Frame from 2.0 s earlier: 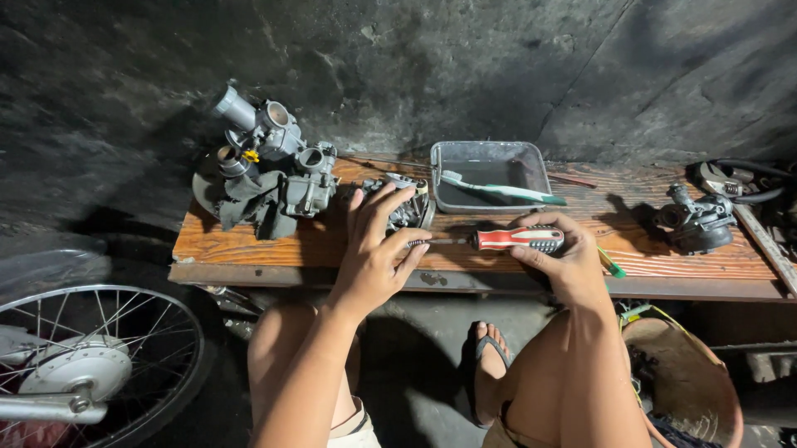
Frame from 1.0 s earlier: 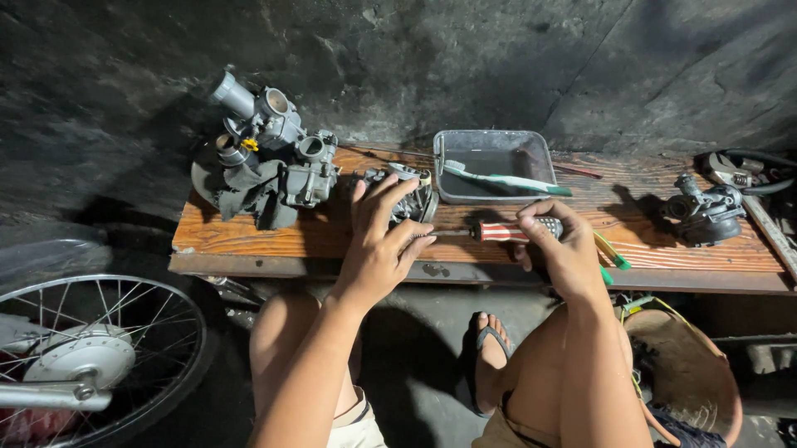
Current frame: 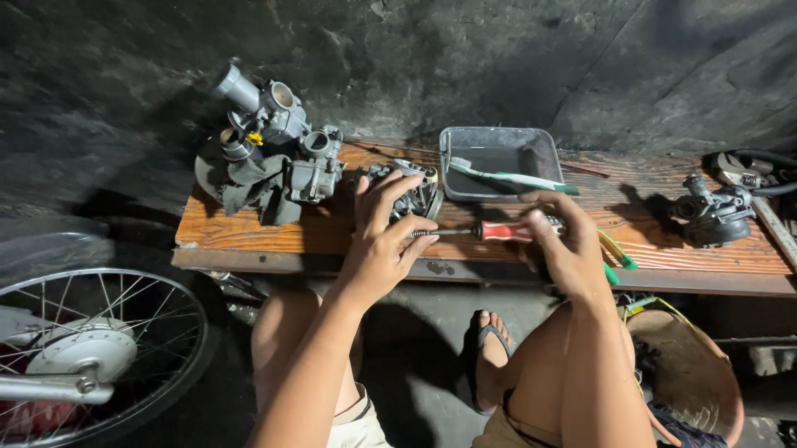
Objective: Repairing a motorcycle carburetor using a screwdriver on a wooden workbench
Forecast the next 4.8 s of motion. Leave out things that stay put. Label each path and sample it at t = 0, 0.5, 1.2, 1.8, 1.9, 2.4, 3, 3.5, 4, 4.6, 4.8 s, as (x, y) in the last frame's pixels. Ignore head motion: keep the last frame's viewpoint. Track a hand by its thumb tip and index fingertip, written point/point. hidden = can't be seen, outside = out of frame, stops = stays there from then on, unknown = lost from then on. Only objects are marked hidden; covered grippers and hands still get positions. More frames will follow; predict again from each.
right hand: (529, 218)/(521, 204) (522, 235)/(548, 186) (540, 224)/(528, 215) (537, 221)/(538, 196) (528, 234)/(544, 198) (528, 239)/(541, 200) (517, 249)/(545, 189) (537, 212)/(538, 185) (524, 238)/(535, 205) (533, 230)/(535, 204) (524, 240)/(534, 213)

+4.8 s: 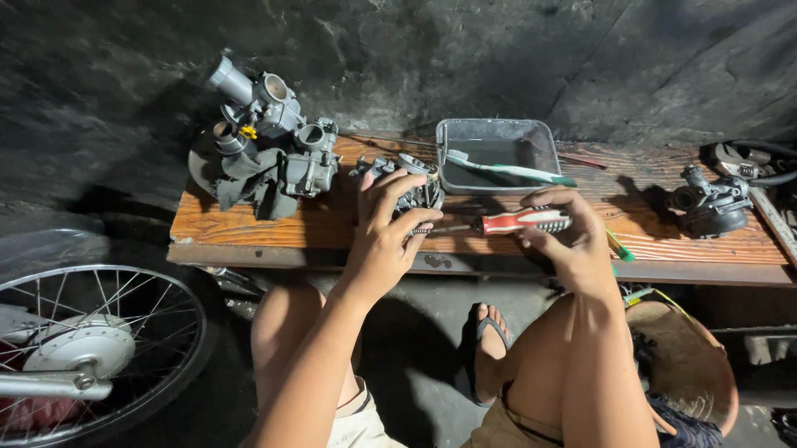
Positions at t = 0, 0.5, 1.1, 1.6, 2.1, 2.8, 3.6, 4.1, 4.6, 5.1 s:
right hand: (523, 234)/(533, 206) (531, 224)/(538, 201) (521, 231)/(547, 199) (520, 239)/(533, 203) (525, 224)/(533, 203) (522, 230)/(548, 190) (526, 228)/(538, 196) (524, 234)/(539, 201) (521, 235)/(542, 195) (534, 217)/(534, 199)

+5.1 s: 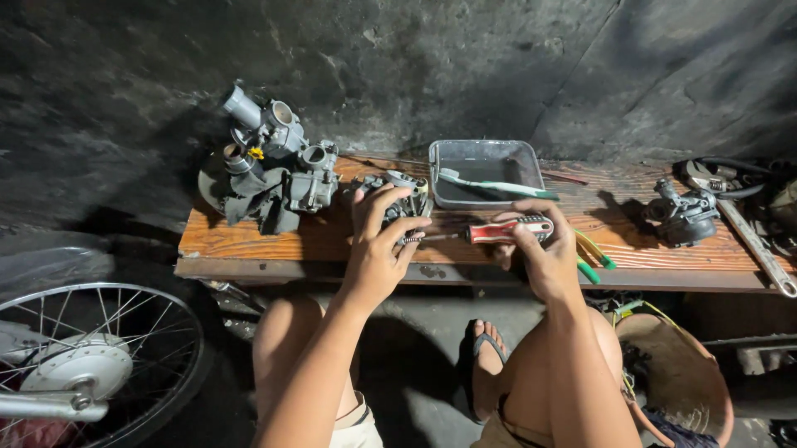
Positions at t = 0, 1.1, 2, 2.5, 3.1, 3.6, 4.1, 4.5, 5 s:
left hand: (421, 237)/(428, 224) (424, 235)/(430, 225) (424, 236)/(431, 225) (425, 238)/(432, 227) (427, 236)/(432, 229) (436, 241)/(429, 238) (435, 241)/(422, 241) (436, 242)/(427, 236) (429, 245)/(425, 235)
right hand: (518, 226)/(518, 210) (536, 219)/(520, 205) (524, 226)/(520, 206) (514, 240)/(527, 211) (516, 235)/(524, 213) (507, 246)/(515, 226) (498, 242)/(505, 229) (497, 240)/(500, 230) (443, 248)/(445, 244)

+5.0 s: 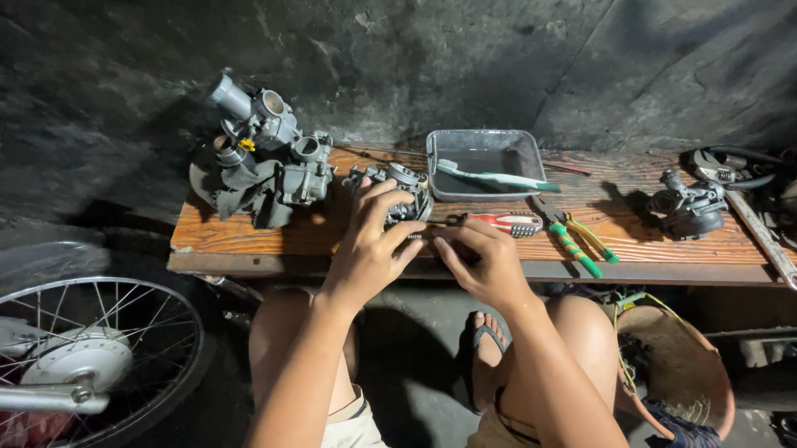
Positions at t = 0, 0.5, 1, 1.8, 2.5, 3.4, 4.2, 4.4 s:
left hand: (423, 240)/(419, 229) (406, 240)/(418, 221) stops
right hand: (438, 243)/(439, 239) (416, 241)/(416, 235) stops

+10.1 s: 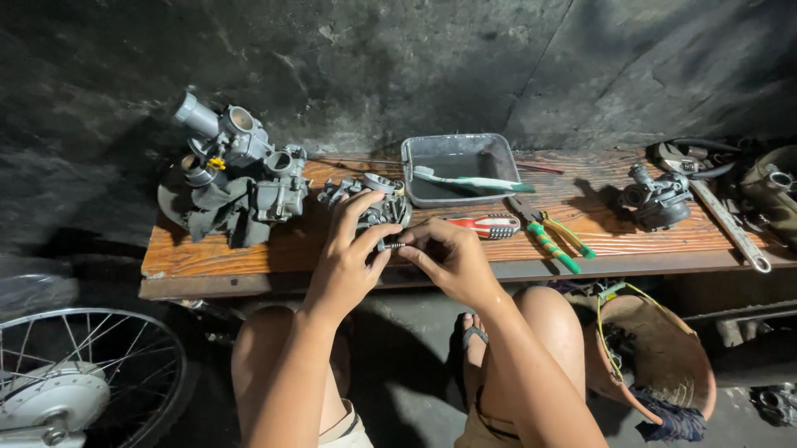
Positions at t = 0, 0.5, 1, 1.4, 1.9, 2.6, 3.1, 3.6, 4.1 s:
screwdriver with stars-and-stripes handle: (460, 224) (460, 224) (460, 224) (460, 224) (460, 224) (460, 225) (477, 212) (459, 219) (457, 221)
small grey metal carburetor: (370, 207) (370, 206) (370, 207) (369, 208) (366, 211) (357, 205) (355, 198) stops
small adjustment screw with spring: (392, 246) (394, 246) (394, 244) (398, 244) (405, 240) (415, 233) stops
left hand: (389, 248)/(399, 229) (388, 248)/(399, 230) (388, 249)/(399, 229) (390, 246)/(398, 230) (396, 240)/(388, 207) (398, 225)/(371, 192) (397, 213)/(382, 180) (391, 204)/(379, 179) (391, 197)/(382, 175)
right hand: (400, 251)/(402, 242) (397, 248)/(400, 243) (401, 247)/(403, 246) (405, 247)/(406, 240) (424, 242)/(425, 232) (474, 238)/(481, 214) (495, 216)/(509, 204) (475, 224)/(488, 213) (474, 224)/(486, 212)

